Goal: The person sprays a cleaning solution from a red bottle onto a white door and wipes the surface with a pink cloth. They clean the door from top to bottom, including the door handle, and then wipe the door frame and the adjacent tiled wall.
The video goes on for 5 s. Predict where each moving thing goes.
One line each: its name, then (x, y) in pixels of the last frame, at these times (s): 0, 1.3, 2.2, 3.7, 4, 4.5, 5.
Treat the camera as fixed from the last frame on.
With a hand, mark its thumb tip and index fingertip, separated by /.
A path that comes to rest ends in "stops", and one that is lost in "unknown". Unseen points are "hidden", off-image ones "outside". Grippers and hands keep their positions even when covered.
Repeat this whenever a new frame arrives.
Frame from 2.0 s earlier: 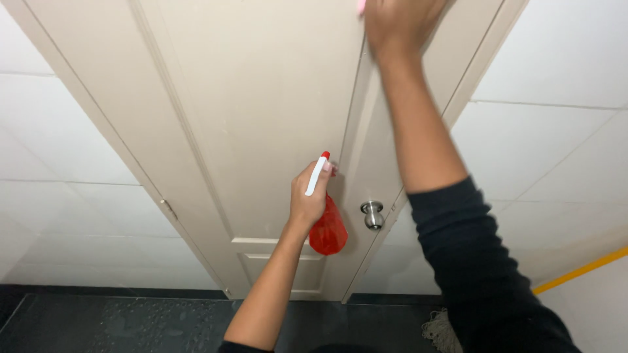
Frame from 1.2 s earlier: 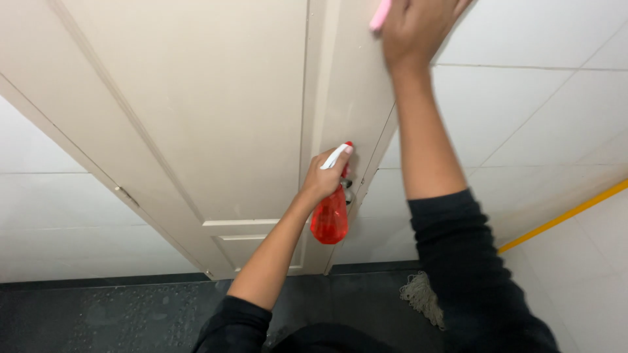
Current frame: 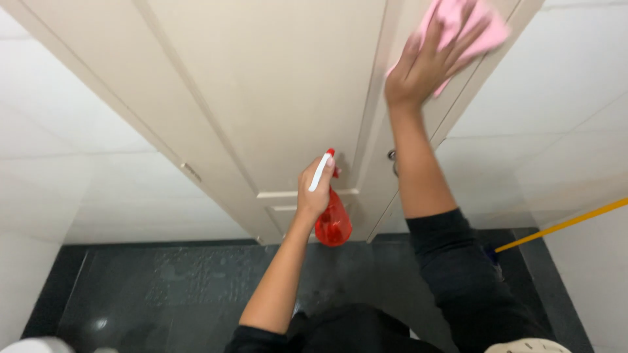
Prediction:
red spray bottle: (332, 208) (324, 186) (318, 182) (219, 188) (204, 213) (159, 115) (145, 204)
pink cloth: (464, 31) outside (361, 83) outside (302, 161) (291, 156) hidden
left hand: (331, 157)/(336, 167) (328, 126)/(338, 134) (300, 127)/(317, 128) (215, 125)/(234, 143) (201, 149)/(222, 161) (145, 21)/(164, 52) (141, 138)/(166, 154)
right hand: (415, 48)/(443, 17) outside (332, 105)/(331, 88) outside (298, 156)/(324, 152) (320, 147)/(314, 141) outside

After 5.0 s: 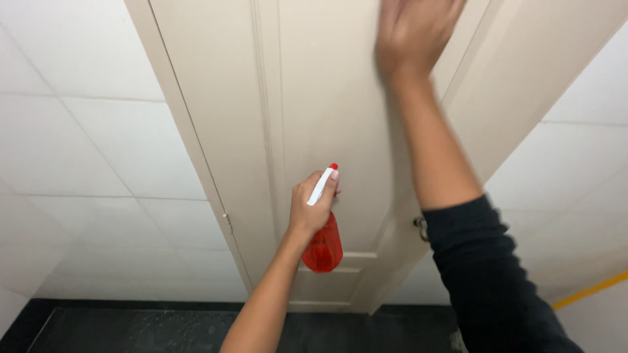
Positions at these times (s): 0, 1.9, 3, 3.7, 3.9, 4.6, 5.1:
red spray bottle: (323, 230) (256, 269) (239, 193) (255, 217) (261, 235) (241, 296) (260, 294)
pink cloth: hidden (338, 40) outside (325, 190) (342, 90) (339, 240) (384, 208)
left hand: (338, 172)/(336, 187) (255, 222)/(260, 230) (244, 122)/(258, 136) (264, 164)/(274, 167) (273, 185)/(276, 189) (247, 250)/(252, 256) (266, 251)/(271, 257)
right hand: (390, 15)/outside (262, 40)/(269, 16) outside (317, 189)/(344, 180) (324, 101)/(348, 82) (345, 228)/(345, 228) (366, 198)/(386, 195)

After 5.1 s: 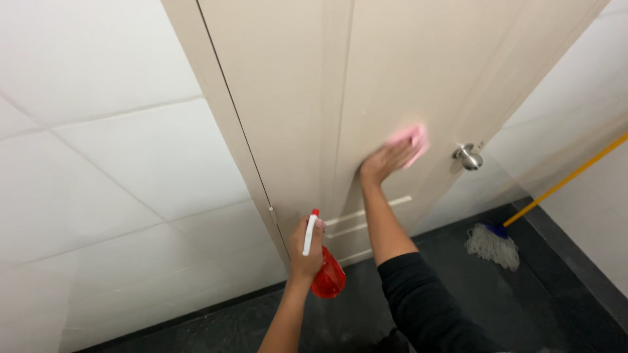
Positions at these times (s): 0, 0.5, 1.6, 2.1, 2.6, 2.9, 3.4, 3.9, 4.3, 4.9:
red spray bottle: (326, 262) (328, 265) (333, 261) (327, 280) (340, 257) (340, 269) (334, 276) (337, 263) (333, 269) (320, 278)
pink cloth: (410, 144) hidden (423, 142) (389, 197) (375, 218) (368, 228) (395, 190) (381, 207) (422, 186) (366, 234)
left hand: (318, 220)/(320, 224) (323, 221)/(324, 225) (338, 226)/(335, 228) (338, 246)/(335, 244) (350, 218)/(346, 221) (345, 240)/(342, 239) (338, 243)/(339, 240) (336, 240)/(338, 234) (331, 244)/(333, 240) (325, 250)/(326, 246)

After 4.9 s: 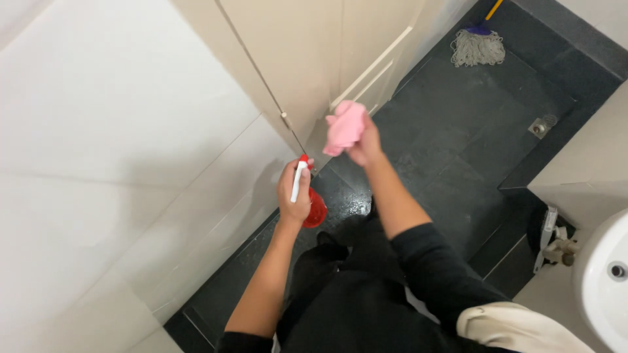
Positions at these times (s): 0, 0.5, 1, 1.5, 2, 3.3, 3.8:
red spray bottle: (312, 199) (314, 205) (303, 199) (297, 203) (353, 201) outside outside
pink cloth: (345, 127) outside (338, 71) (306, 118) (343, 224) hidden outside
left hand: (305, 169)/(305, 163) (303, 175)/(304, 167) (289, 178)/(290, 171) (278, 184)/(279, 172) (355, 164)/(335, 142) outside outside
right hand: (366, 107)/(342, 104) (324, 1)/outside (342, 58)/(347, 65) (321, 111)/(306, 110) (359, 173)/(331, 173) unknown

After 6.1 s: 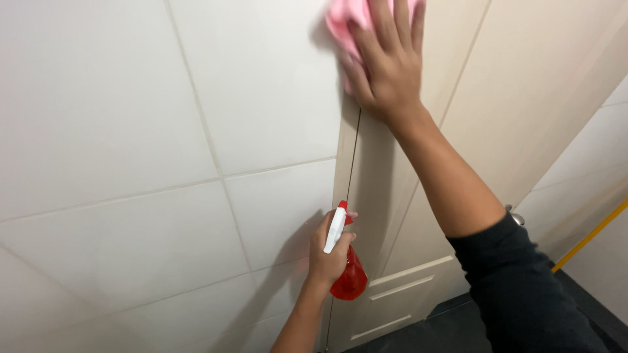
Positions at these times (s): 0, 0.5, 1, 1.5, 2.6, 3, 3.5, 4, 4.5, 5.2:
red spray bottle: (347, 263) (341, 264) (348, 286) (343, 310) (317, 341) (323, 340) (318, 317) (320, 332) (329, 290) (335, 287)
pink cloth: (358, 20) (380, 181) (406, 220) (370, 180) (368, 277) (389, 190) (369, 280) (372, 246) (370, 270) (371, 188)
left hand: (347, 236)/(353, 216) (333, 225)/(341, 222) (346, 247)/(354, 247) (346, 267)/(349, 276) (332, 298)/(329, 301) (329, 300)/(330, 305) (332, 270)/(330, 285) (329, 285)/(331, 296) (333, 251)/(339, 255) (342, 243)/(345, 249)
right hand: (344, 46)/(352, 18) (365, 194)/(376, 174) (407, 221)/(426, 210) (365, 189)/(387, 168) (392, 269)/(373, 262) (391, 210)/(409, 197) (403, 274)/(370, 261) (355, 247)/(361, 241) (387, 264)/(376, 257) (388, 183)/(376, 184)

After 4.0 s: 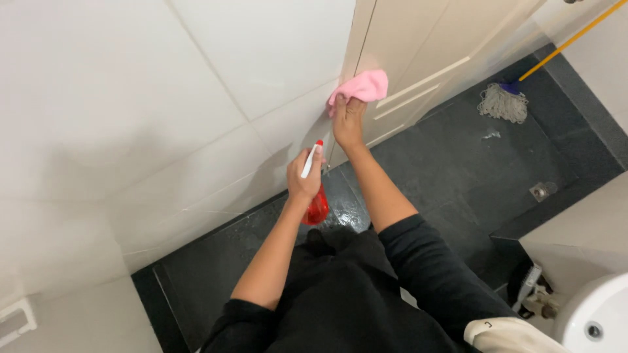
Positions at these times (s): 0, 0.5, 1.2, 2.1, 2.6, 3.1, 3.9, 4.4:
red spray bottle: (317, 194) (324, 155) (331, 150) (329, 151) (334, 149) (331, 164) (321, 182) (320, 194)
pink cloth: (360, 89) (359, 118) outside (367, 78) (373, 61) (373, 59) (347, 129) (358, 131)
left hand: (319, 147)/(321, 156) (323, 107)/(329, 110) (333, 94)/(335, 101) (329, 100)/(330, 100) (326, 102)/(332, 101) (328, 117)/(333, 127) (318, 144)/(321, 140) (321, 154)/(322, 157)
right hand: (340, 95)/(346, 85) (380, 108)/(364, 101) outside (370, 76)/(354, 73) (344, 71)/(341, 75) (366, 71)/(350, 76) (360, 117)/(340, 115) (386, 110)/(361, 115)

